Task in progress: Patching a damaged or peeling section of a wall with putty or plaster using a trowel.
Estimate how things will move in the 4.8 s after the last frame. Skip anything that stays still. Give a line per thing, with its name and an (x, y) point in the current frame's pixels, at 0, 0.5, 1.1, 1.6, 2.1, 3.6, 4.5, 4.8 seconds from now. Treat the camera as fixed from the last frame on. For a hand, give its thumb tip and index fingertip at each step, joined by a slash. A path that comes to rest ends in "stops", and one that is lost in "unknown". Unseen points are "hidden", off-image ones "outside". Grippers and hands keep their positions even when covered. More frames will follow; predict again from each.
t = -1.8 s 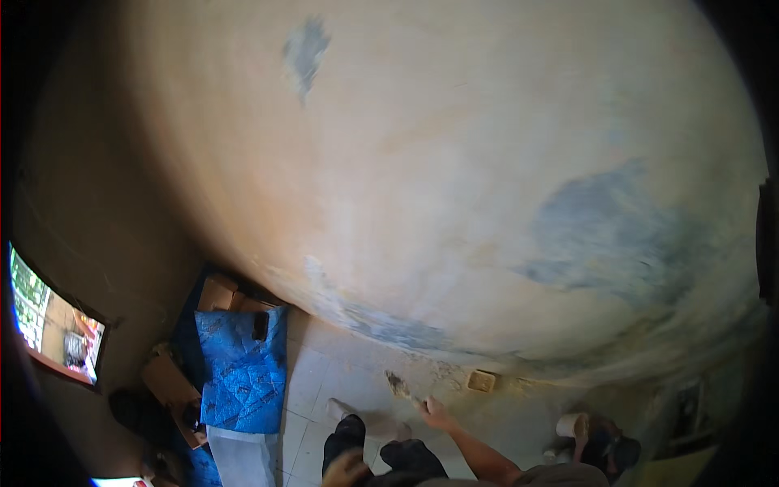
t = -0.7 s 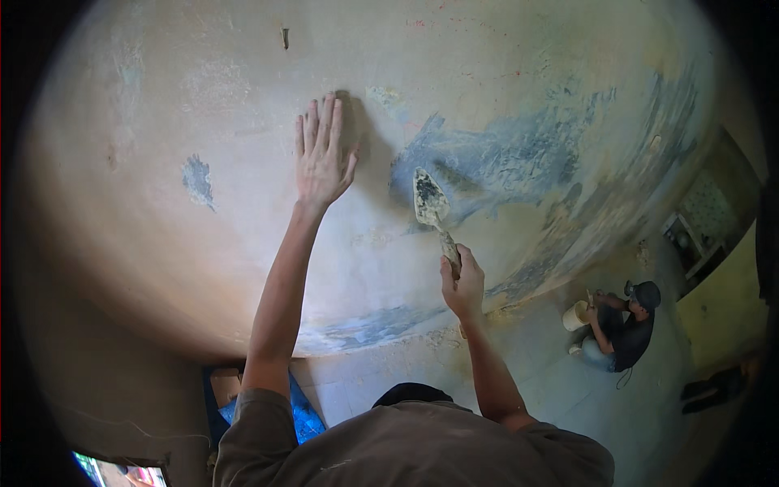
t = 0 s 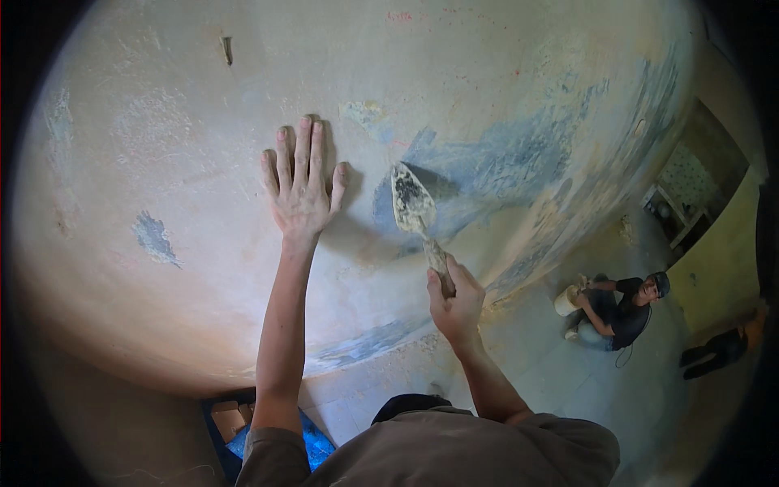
plaster-crusted pointed trowel: (422, 234) (418, 212) (420, 231) (416, 216) (418, 228) (465, 307) (494, 209) (493, 212)
left hand: (339, 163)/(316, 123) (338, 162)/(316, 123) (340, 162)/(312, 121) (338, 164)/(310, 122) (341, 163)/(315, 119) (333, 163)/(310, 123) (339, 169)/(298, 139) unknown
right hand: (431, 274)/(443, 252) (431, 260)/(440, 241) (429, 273)/(443, 255) (422, 260)/(438, 242) (426, 274)/(440, 256) (477, 341)/(485, 327) (503, 250)/(513, 226) (508, 252)/(516, 227)

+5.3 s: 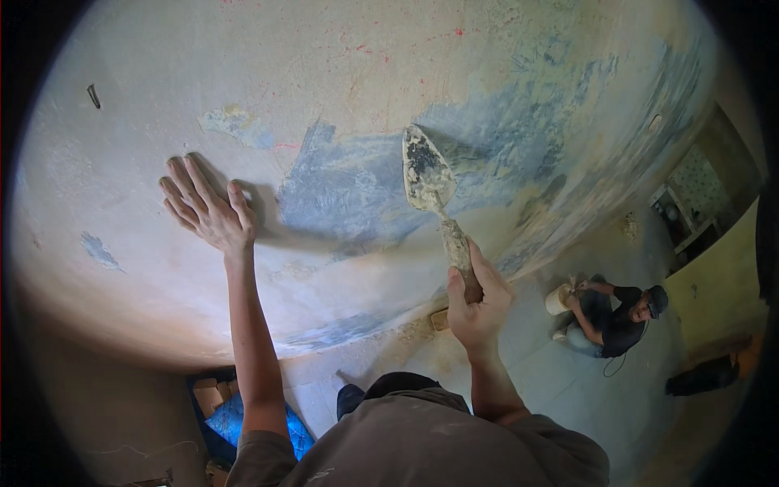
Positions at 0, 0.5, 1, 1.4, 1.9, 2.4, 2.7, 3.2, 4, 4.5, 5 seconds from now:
plaster-crusted pointed trowel: (439, 212) (436, 231) (451, 238) (450, 259) (402, 321) (404, 310) (415, 287) (461, 186) (444, 192) (446, 183) (445, 177)
left hand: (234, 182)/(188, 157) (235, 180)/(192, 155) (235, 179)/(191, 153) (231, 186)/(187, 160) (381, 285)/(371, 309) (375, 269)/(368, 297) (326, 251)/(329, 273) (319, 132)/(273, 73) unknown
right hand: (453, 271)/(469, 237) (450, 282)/(465, 251) (466, 295)/(479, 266) (486, 315)/(476, 284) (436, 366)/(437, 336) (435, 356)/(433, 349) (447, 337)/(449, 336) (464, 260)/(468, 253) (461, 259)/(457, 265) (464, 246)/(466, 219) (460, 247)/(472, 211)

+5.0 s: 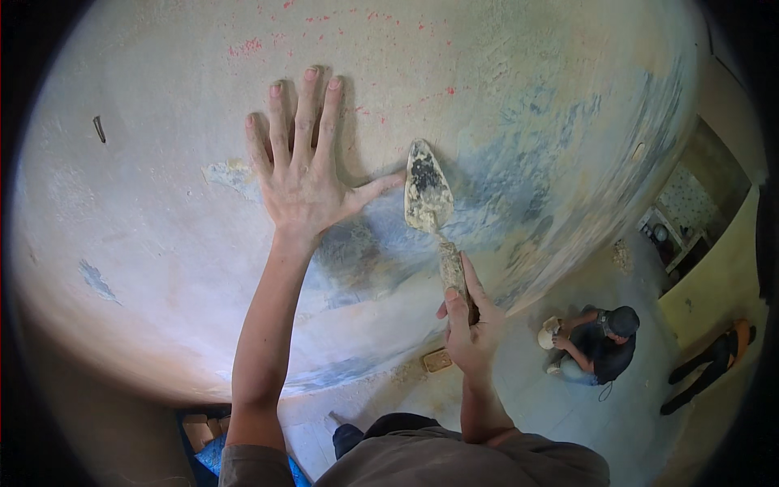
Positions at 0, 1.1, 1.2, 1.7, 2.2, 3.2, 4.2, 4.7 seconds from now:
plaster-crusted pointed trowel: (436, 231) (437, 247) (436, 247) (441, 213) (439, 215) (407, 376) (404, 311) (369, 260)
right hand: (451, 297)/(462, 262) (460, 303)/(465, 268) (455, 299)/(463, 264) (457, 282)/(468, 245) (456, 279)/(467, 243) (401, 381)/(397, 380) (443, 276)/(440, 300) (418, 197)/(409, 235)

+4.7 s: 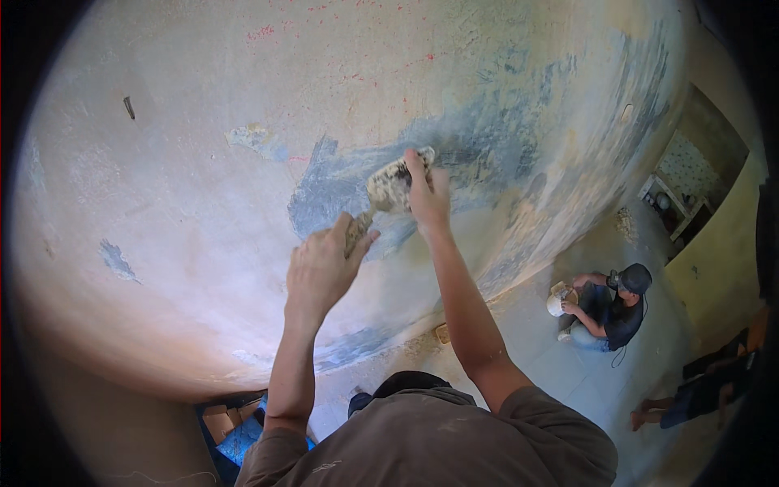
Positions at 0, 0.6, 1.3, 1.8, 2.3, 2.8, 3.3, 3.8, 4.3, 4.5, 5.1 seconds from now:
plaster-crusted pointed trowel: (374, 209) (348, 180) (348, 179) (348, 180) (347, 177) (341, 149) (333, 168) (338, 180) (339, 179) (336, 184) (339, 176)
left hand: (374, 235)/(350, 234) (327, 205)/(306, 189) (324, 203)/(312, 179) (325, 201)/(314, 178) (323, 201)/(311, 178) (317, 172)/(304, 144) (312, 195)/(297, 171) (317, 204)/(303, 181) (316, 205)/(300, 183) (315, 207)/(299, 185) (319, 197)/(302, 175)
right hand: (414, 151)/(409, 189) (397, 131)/(385, 172) (405, 135)/(394, 178) (405, 136)/(391, 180) (381, 148)/(376, 190) (389, 117)/(365, 153) (375, 143)/(359, 184) (377, 153)/(358, 186) (379, 155)/(363, 187) (376, 153)/(365, 193) (387, 146)/(367, 174)

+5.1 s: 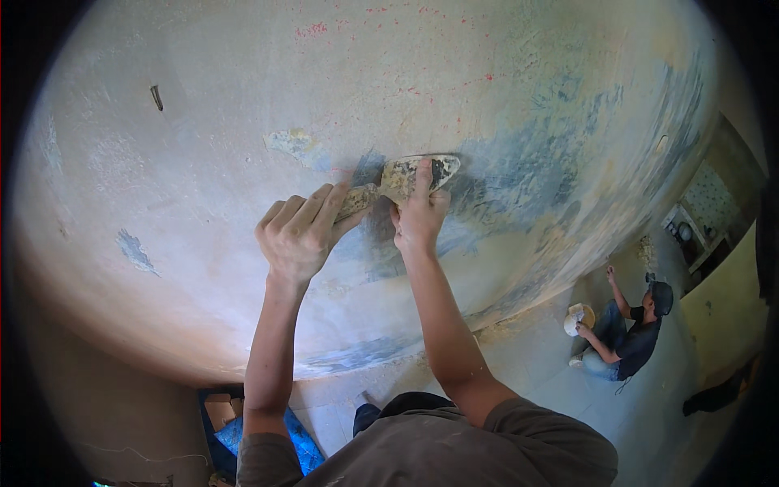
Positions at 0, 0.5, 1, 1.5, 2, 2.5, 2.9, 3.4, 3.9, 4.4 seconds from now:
plaster-crusted pointed trowel: (380, 189) (389, 197) (391, 183) (391, 183) (397, 206) (411, 211) (408, 217) (406, 236) (414, 248) (428, 243)
left hand: (357, 209)/(342, 185) (368, 217)/(352, 196) (368, 206)/(350, 183) (369, 207)/(351, 185) (379, 227)/(361, 209) (405, 251)/(378, 257) (405, 257)/(379, 265) (407, 271)/(385, 283) (420, 287)/(407, 300) (435, 281)/(439, 288)
right hand: (431, 162)/(407, 188) (432, 164)/(410, 185) (435, 154)/(423, 196) (435, 155)/(411, 180) (438, 166)/(418, 195) (436, 167)/(431, 198) (430, 173)/(428, 201) (417, 179)/(422, 213) (424, 213)/(426, 247) (439, 200)/(427, 226)

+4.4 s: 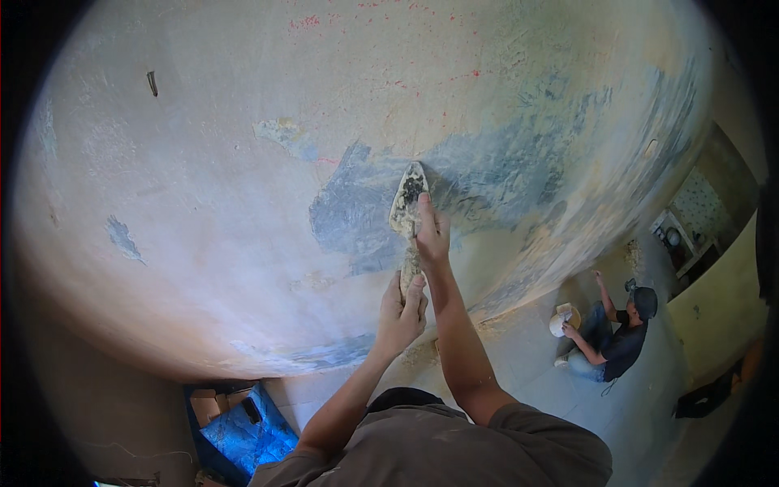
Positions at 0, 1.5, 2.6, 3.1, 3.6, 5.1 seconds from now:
plaster-crusted pointed trowel: (410, 237) (429, 236) (425, 210) (424, 280) (397, 314) (381, 195)
left hand: (417, 274)/(421, 282) (446, 266)/(445, 278) (437, 253)/(435, 260) (433, 313)/(431, 315) (412, 341)/(415, 337) (373, 226)/(348, 174)
right hand: (422, 196)/(410, 221) (435, 183)/(430, 217) (433, 158)/(418, 188) (428, 236)/(419, 261) (430, 328)/(430, 341) (424, 240)/(433, 238)

